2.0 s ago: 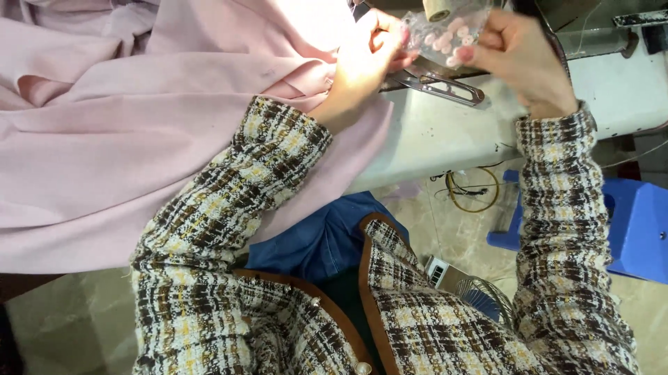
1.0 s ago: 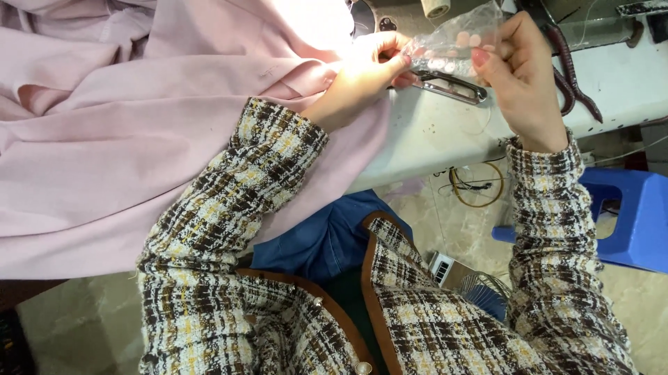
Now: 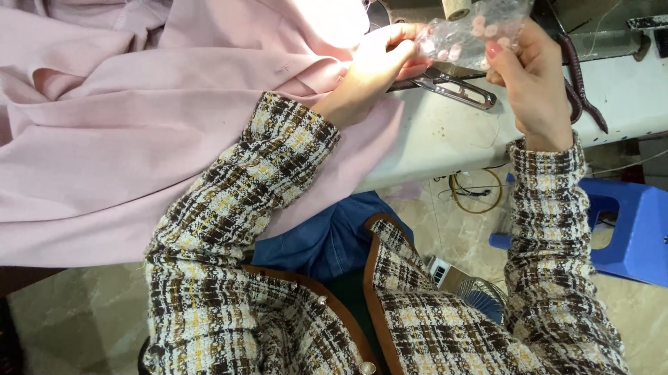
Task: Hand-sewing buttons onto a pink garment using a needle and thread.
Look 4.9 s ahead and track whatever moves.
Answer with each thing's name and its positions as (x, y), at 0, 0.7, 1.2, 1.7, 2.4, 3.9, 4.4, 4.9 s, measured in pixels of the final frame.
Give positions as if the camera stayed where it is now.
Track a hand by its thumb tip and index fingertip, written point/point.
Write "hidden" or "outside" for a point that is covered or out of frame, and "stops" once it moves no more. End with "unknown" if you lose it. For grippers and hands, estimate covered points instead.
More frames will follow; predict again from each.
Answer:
pink garment: (175, 109) (175, 109) (175, 109) (175, 109) (175, 109) hidden hidden (238, 119)
sewing needle with thread: hidden hidden hidden hidden (367, 151) (323, 136) (313, 138) (330, 125)
left hand: (412, 46)/(429, 37) (425, 31)/(424, 46) (423, 61)/(433, 57) (441, 66)/(440, 74) (346, 165)/(353, 156) unknown
right hand: (491, 44)/(483, 36) (494, 39)/(480, 29) (489, 34)/(482, 27) (549, 32)/(536, 29) (382, 143)/(373, 144) (308, 144)/(309, 139) (305, 142)/(306, 137) (326, 128)/(321, 126)

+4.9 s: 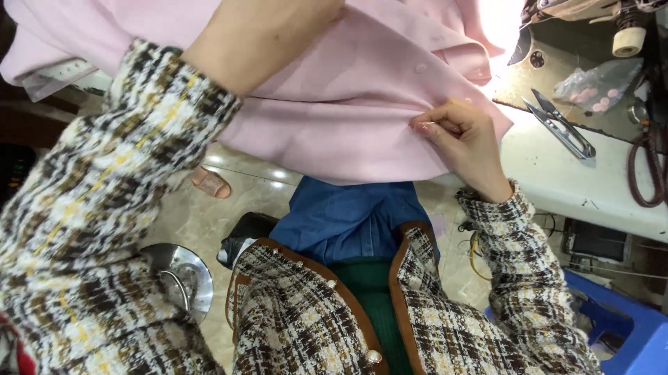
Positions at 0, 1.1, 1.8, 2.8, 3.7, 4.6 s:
pink garment: (329, 89) (292, 48) (273, 69) (324, 114) (324, 117) (336, 115)
sewing needle with thread: (422, 123) (378, 85) hidden (458, 82) (459, 82) (453, 44)
left hand: (358, 14)/(329, 17) (373, 102)/(379, 95) (363, 97)/(370, 93) (362, 93)/(350, 105) stops
right hand: (417, 125)/(413, 121) (380, 83)/(374, 80) (368, 96)/(373, 83) (443, 91)/(436, 79) (448, 90)/(455, 88) (455, 47)/(454, 37)

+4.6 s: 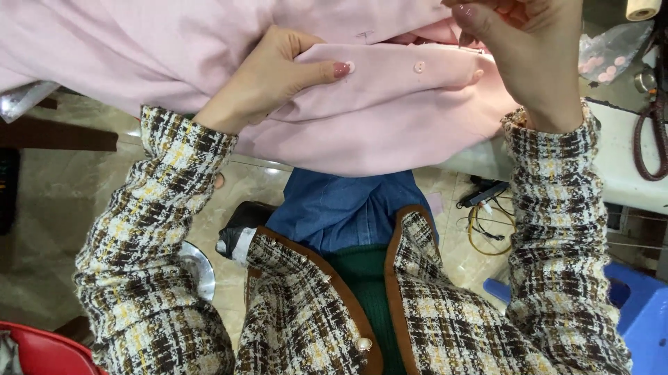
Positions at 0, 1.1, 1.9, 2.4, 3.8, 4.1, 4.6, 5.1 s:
pink garment: (324, 94) (301, 104) (302, 105) (307, 106) (311, 113) stops
small pink button: (349, 67) (344, 70) (343, 67) (344, 73) (349, 88) stops
sewing needle with thread: (451, 4) (348, 69) (358, 32) (355, 48) hidden hidden hidden hidden
left hand: (350, 67)/(339, 83) (344, 67)/(321, 84) (344, 68)/(330, 85) (343, 72)/(331, 89) (349, 88)/(346, 94) (348, 88)/(348, 91) (349, 88)/(344, 93) (352, 93)/(359, 89)
right hand: (453, 7)/outside (344, 66)/(347, 60) (369, 32)/(363, 34) (360, 49)/(350, 47) (365, 70)/(351, 73) (365, 70)/(352, 73) (366, 71)/(352, 73) (368, 74)/(356, 74)

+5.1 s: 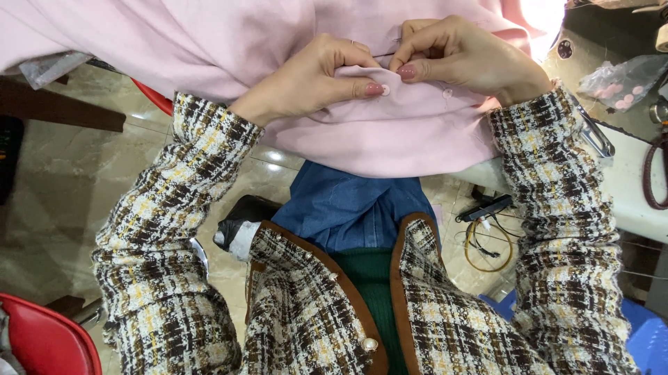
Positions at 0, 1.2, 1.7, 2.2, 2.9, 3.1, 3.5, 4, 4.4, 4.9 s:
pink garment: (339, 109) (349, 118) (342, 113) (340, 110) (340, 110) (340, 110) (339, 109) (334, 105) (329, 102) (327, 103)
small pink button: (385, 90) hidden (376, 87) (377, 85) (378, 85) (379, 85) (380, 87) (374, 73) stops
sewing needle with thread: hidden (391, 87) hidden hidden hidden hidden hidden (401, 39) (377, 62) (375, 67)
left hand: (386, 94)/(392, 90) (371, 98)/(379, 91) (376, 90)/(381, 84) (376, 86)/(381, 84) (377, 86)/(381, 85) (378, 86)/(382, 86) (378, 89)/(385, 85) (377, 74)/(371, 82) (373, 69)/(340, 77) (374, 69)/(347, 82)
right hand: (399, 76)/(387, 76) (399, 82)/(389, 78) (396, 70)/(382, 77) (394, 66)/(382, 74) (395, 67)/(383, 73) (394, 65)/(383, 73) (392, 69)/(384, 78) (404, 43)/(400, 43) (376, 60)/(379, 55) (373, 65)/(376, 57)

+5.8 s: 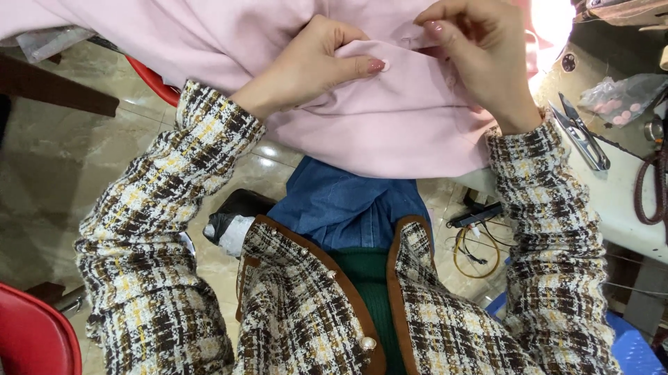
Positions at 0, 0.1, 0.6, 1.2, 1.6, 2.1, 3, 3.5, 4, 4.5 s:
pink garment: (339, 96) (341, 97) (363, 130) (364, 129) (347, 111) (342, 109) stops
small pink button: (385, 65) (384, 66) hidden hidden hidden (381, 86) (382, 90) (382, 85) stops
sewing needle with thread: (417, 23) (404, 33) (412, 83) (396, 95) hidden hidden hidden hidden hidden hidden
left hand: (384, 64)/(379, 73) (384, 63)/(379, 73) (367, 97)/(383, 89) (365, 98)/(383, 91) (376, 88)/(382, 84) (381, 88)/(382, 86) (383, 90)/(383, 90) (381, 86)/(373, 88) (383, 83)/(373, 87) (381, 83)/(365, 87)
right hand: (424, 22)/(417, 20) (413, 29)/(405, 27) (412, 77)/(414, 71) (406, 90)/(403, 81) (399, 71)/(396, 65) (398, 65)/(394, 63) (396, 70)/(390, 67) (397, 64)/(395, 64) stops

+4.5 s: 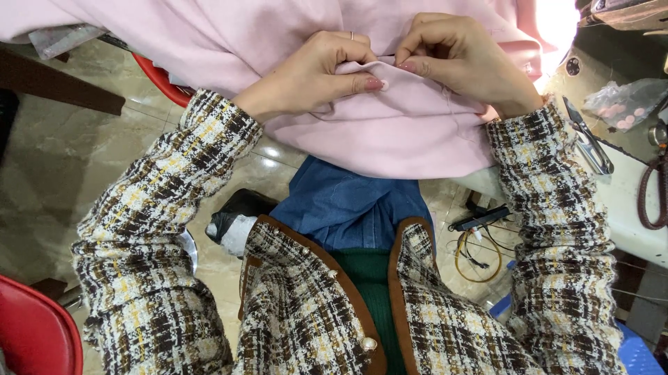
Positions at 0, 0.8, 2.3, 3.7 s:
small pink button: (385, 84) (384, 81) (381, 65) (382, 65)
left hand: (385, 84)/(368, 88) (386, 80)/(377, 82) (383, 62)/(363, 70) (384, 63)/(369, 68)
right hand: (399, 64)/(396, 65) (403, 52)/(405, 48) (402, 103)/(397, 81) (375, 104)/(411, 81)

